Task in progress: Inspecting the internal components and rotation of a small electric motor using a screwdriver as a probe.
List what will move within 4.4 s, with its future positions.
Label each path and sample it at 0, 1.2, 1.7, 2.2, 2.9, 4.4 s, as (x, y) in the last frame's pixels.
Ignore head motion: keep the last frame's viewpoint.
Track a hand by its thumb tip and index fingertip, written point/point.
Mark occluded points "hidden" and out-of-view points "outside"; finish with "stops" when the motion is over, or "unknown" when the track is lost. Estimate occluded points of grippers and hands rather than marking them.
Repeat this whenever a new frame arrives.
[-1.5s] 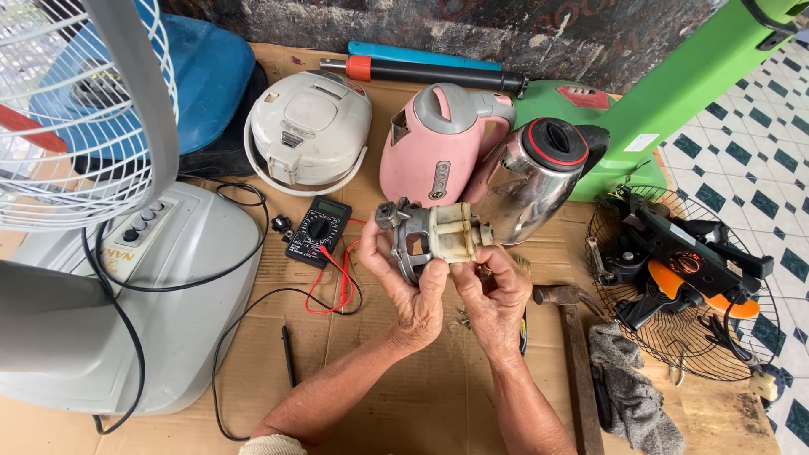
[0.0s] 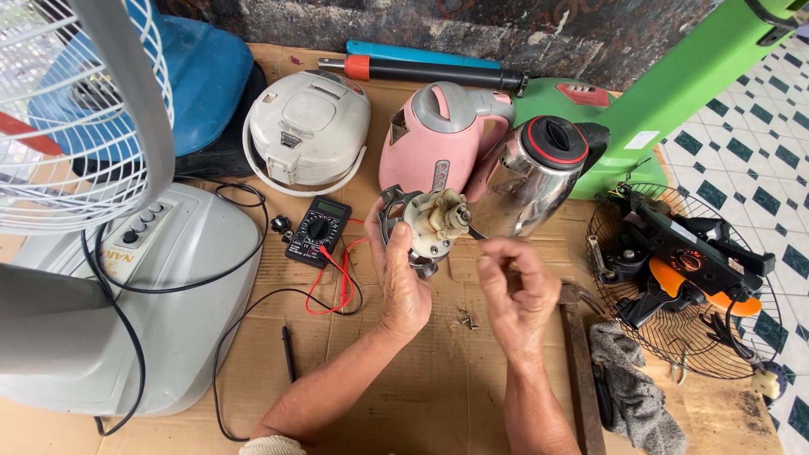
small electric motor with plastic gearbox: (425, 227) (432, 230) stops
clear-handled screwdriver: hidden hidden hidden hidden (545, 310) (705, 308)
left hand: (403, 220)/(385, 195) (412, 237)/(391, 204) (415, 229)/(395, 200) (414, 229)/(400, 203) (409, 237)/(413, 201) (396, 215)/(448, 204)
right hand: (482, 258)/(481, 248) (625, 282)/(658, 270) unknown

